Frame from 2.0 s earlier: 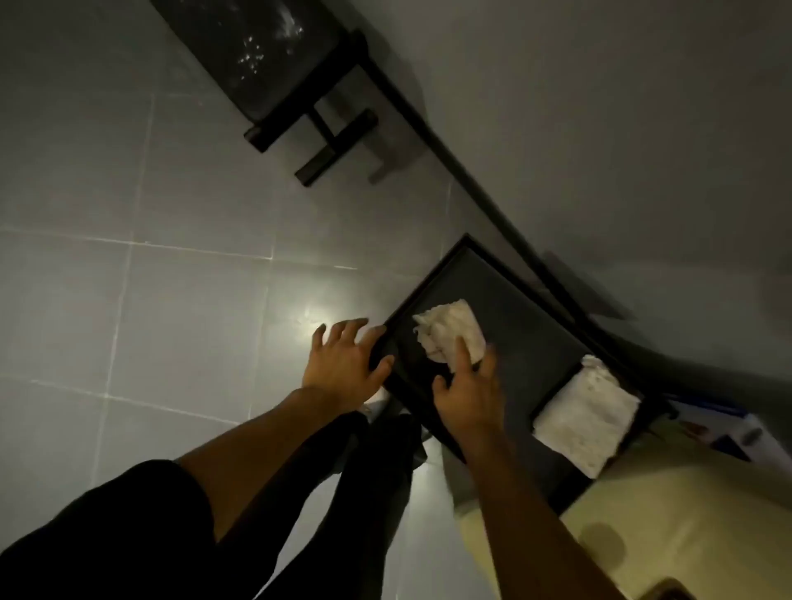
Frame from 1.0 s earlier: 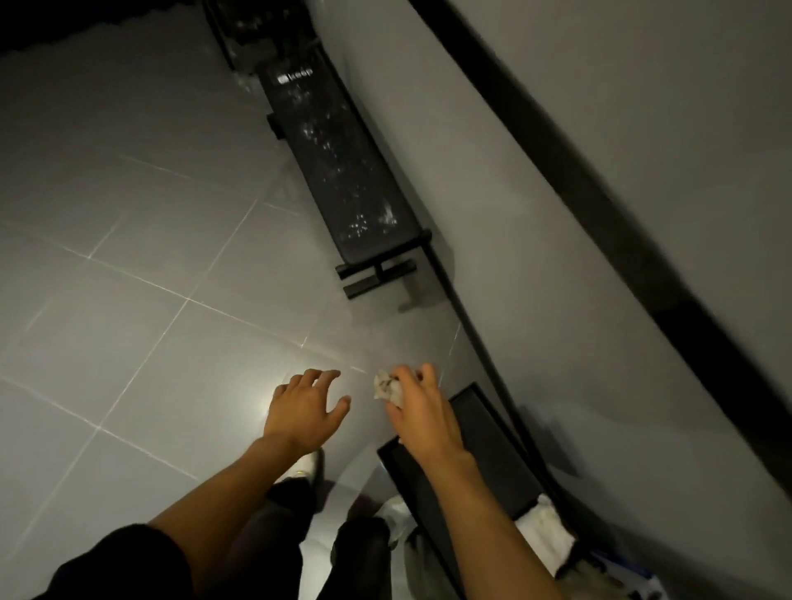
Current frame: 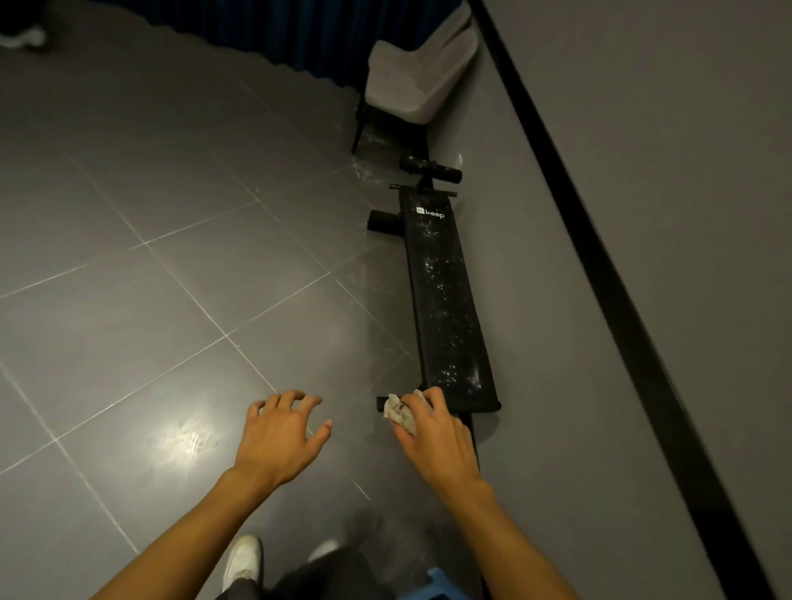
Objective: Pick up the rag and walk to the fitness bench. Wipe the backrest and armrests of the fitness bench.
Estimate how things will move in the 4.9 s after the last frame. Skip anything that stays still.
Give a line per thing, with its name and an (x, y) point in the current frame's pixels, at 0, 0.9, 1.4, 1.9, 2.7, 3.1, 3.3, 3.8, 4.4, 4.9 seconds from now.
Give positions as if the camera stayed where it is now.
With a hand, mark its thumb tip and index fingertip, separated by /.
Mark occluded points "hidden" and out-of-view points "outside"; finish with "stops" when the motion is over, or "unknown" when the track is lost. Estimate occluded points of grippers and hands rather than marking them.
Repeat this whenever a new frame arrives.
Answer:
small crumpled off-white rag: (398, 412) (404, 201) (419, 153) (433, 141) (425, 165) (416, 169) (422, 171) (412, 169) (424, 170) (417, 171)
left hand: (332, 418)/(318, 401) (378, 182)/(363, 193) (398, 147)/(393, 157) (418, 136)/(417, 140) (412, 167)/(423, 160) (409, 170)/(420, 161) (409, 169)/(418, 160) stops
right hand: (392, 423)/(404, 406) (402, 197)/(403, 202) (417, 148)/(420, 157) (430, 138)/(434, 145) (423, 164)/(428, 163) (413, 168)/(416, 165) (420, 168)/(422, 166) (411, 167)/(413, 163) (423, 168)/(424, 163) (416, 170)/(417, 163)

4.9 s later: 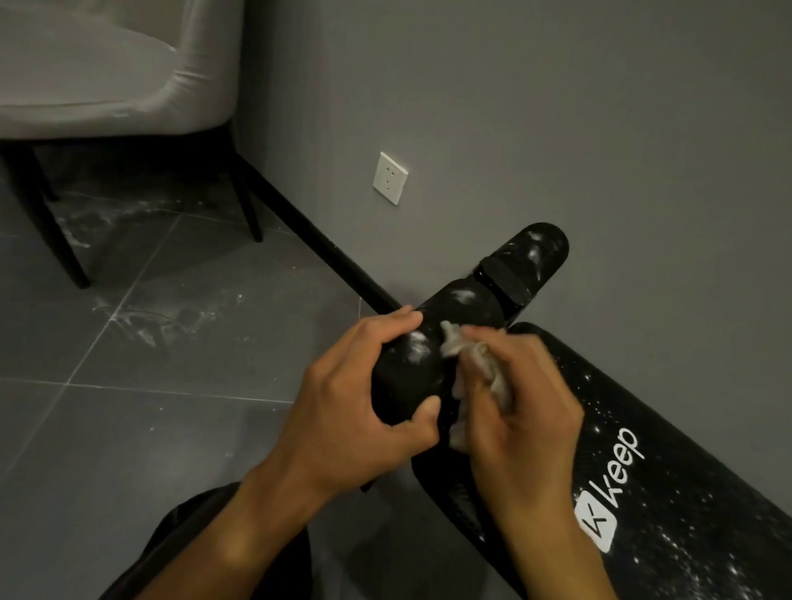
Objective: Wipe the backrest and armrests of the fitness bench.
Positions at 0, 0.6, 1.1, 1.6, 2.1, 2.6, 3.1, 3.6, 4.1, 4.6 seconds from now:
small crumpled off-white rag: (479, 369) (448, 398) (480, 336) (508, 309) (478, 362) (480, 380) (512, 359) (456, 372) (466, 369) (445, 383)
left hand: (435, 401)/(418, 309) (427, 402)/(407, 313) (429, 398)/(410, 316) (422, 404)/(429, 330) (421, 405)/(431, 332) (415, 406)/(431, 334) (421, 408)/(431, 332) (443, 407)/(425, 332) (423, 409)/(425, 327) (426, 408)/(421, 326)
right hand: (468, 366)/(461, 337) (443, 391)/(438, 366) (466, 338)/(462, 309) (487, 305)/(482, 283) (468, 339)/(459, 329) (465, 356)/(460, 345) (510, 363)/(583, 292) (433, 413)/(485, 327) (474, 356)/(486, 321) (437, 386)/(432, 358)

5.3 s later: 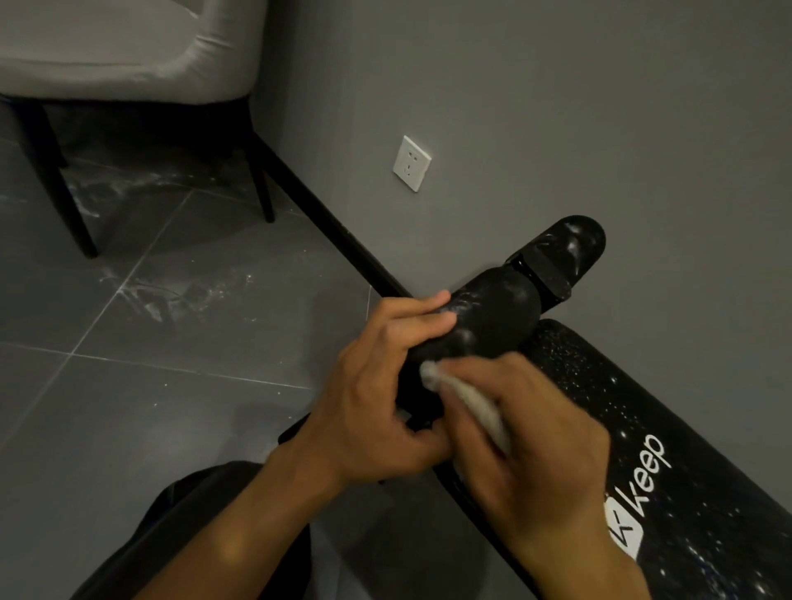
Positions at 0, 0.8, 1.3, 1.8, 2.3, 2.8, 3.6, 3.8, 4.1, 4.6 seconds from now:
small crumpled off-white rag: (471, 403) (468, 437) (486, 401) (530, 346) (551, 328) (552, 326) (536, 333) (515, 371) (548, 326) (544, 342)
left hand: (470, 403)/(448, 309) (457, 410)/(462, 324) (473, 398)/(451, 313) (466, 402)/(453, 314) (464, 401)/(455, 314) (463, 406)/(466, 324) (463, 405)/(445, 326) stops
right hand: (449, 387)/(441, 362) (444, 408)/(444, 392) (455, 380)/(452, 364) (500, 327)/(502, 320) (525, 305)/(523, 298) (523, 307)/(519, 290) (503, 312)/(504, 302) (487, 347)/(476, 335) (517, 308)/(511, 297) (515, 317)/(511, 303)

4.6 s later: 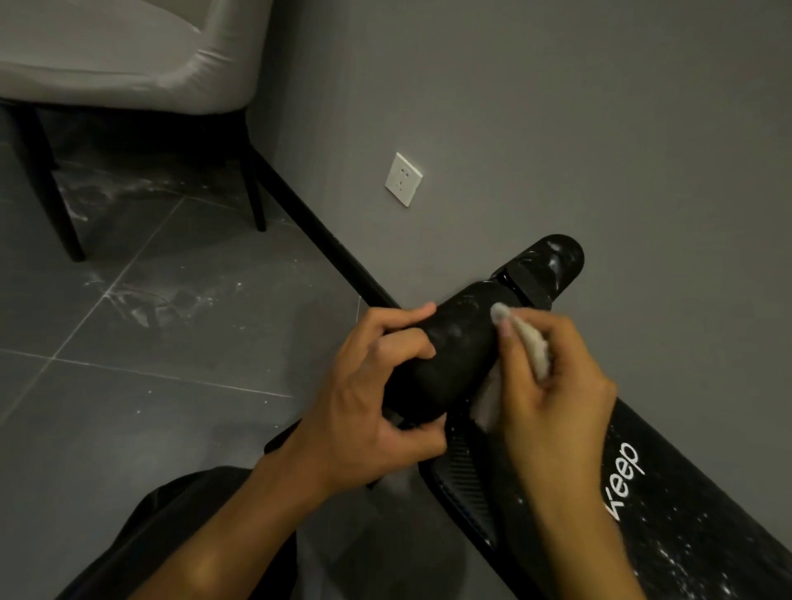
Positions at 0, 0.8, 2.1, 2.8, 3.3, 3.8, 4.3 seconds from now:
small crumpled off-white rag: (526, 349) (523, 350) (520, 376) (521, 349) (482, 393) (474, 406) (514, 376)
left hand: (447, 406)/(434, 337) (433, 408)/(446, 360) (406, 399)/(452, 391) (422, 413)/(449, 388) (444, 418)/(420, 363) (437, 415)/(425, 372) (419, 407)/(442, 398)
right hand: (499, 326)/(496, 313) (503, 319)/(503, 314) (498, 346)/(487, 336) (497, 328)/(487, 321) (456, 368)/(446, 352) (442, 380)/(442, 363) (482, 344)/(483, 339)

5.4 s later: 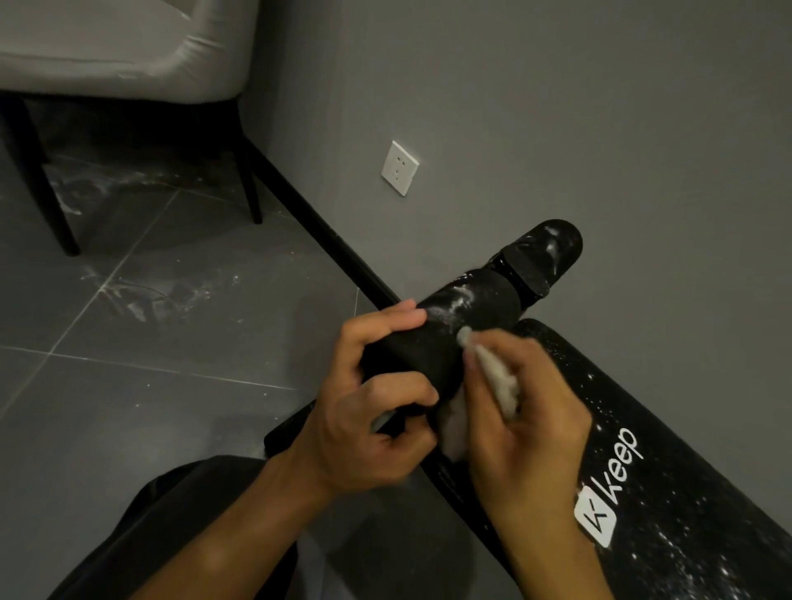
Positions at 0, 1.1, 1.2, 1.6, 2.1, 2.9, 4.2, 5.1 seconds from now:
small crumpled off-white rag: (493, 377) (537, 327) (536, 327) (522, 357) (496, 351) (518, 323) (515, 330) (471, 375)
left hand: (423, 392)/(432, 375) (419, 395)/(427, 369) (419, 396)/(426, 373) (419, 397)/(426, 373) (455, 388)/(429, 358) (440, 398)/(431, 356) (439, 397)/(437, 365) (441, 402)/(437, 379)
right hand: (470, 352)/(467, 339) (523, 298)/(523, 297) (519, 302)/(516, 297) (517, 329)/(515, 325) (470, 329)/(461, 321) (496, 302)/(493, 293) (489, 311)/(480, 303) (439, 351)/(431, 341)

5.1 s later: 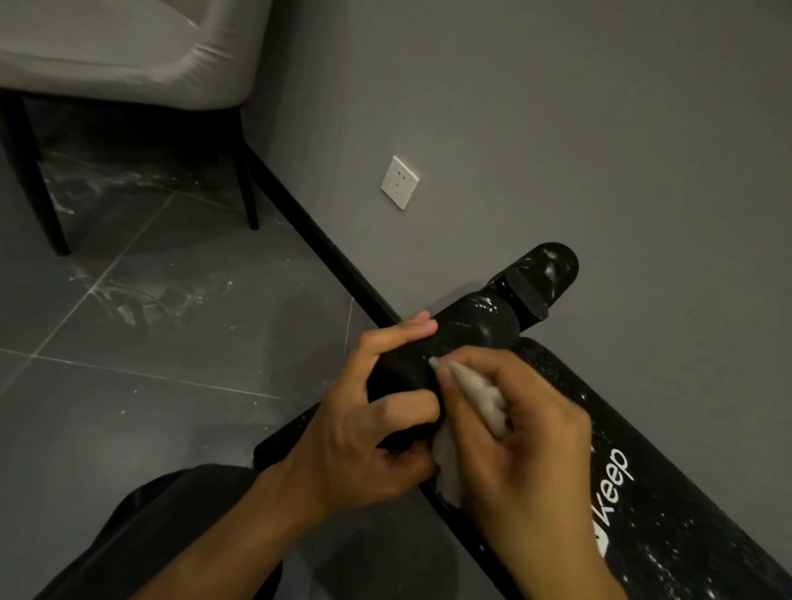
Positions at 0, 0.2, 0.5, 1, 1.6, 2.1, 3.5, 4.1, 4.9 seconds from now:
small crumpled off-white rag: (476, 398) (519, 344) (477, 410) (494, 375) (508, 341) (518, 349) (466, 397) (475, 383) (516, 371)
right hand: (445, 374)/(438, 363) (492, 322)/(488, 315) (446, 382)/(438, 377) (466, 356)/(461, 345) (478, 325)/(474, 317) (487, 330)/(480, 321) (427, 367)/(418, 362) (448, 356)/(435, 350) (497, 347)/(489, 336)

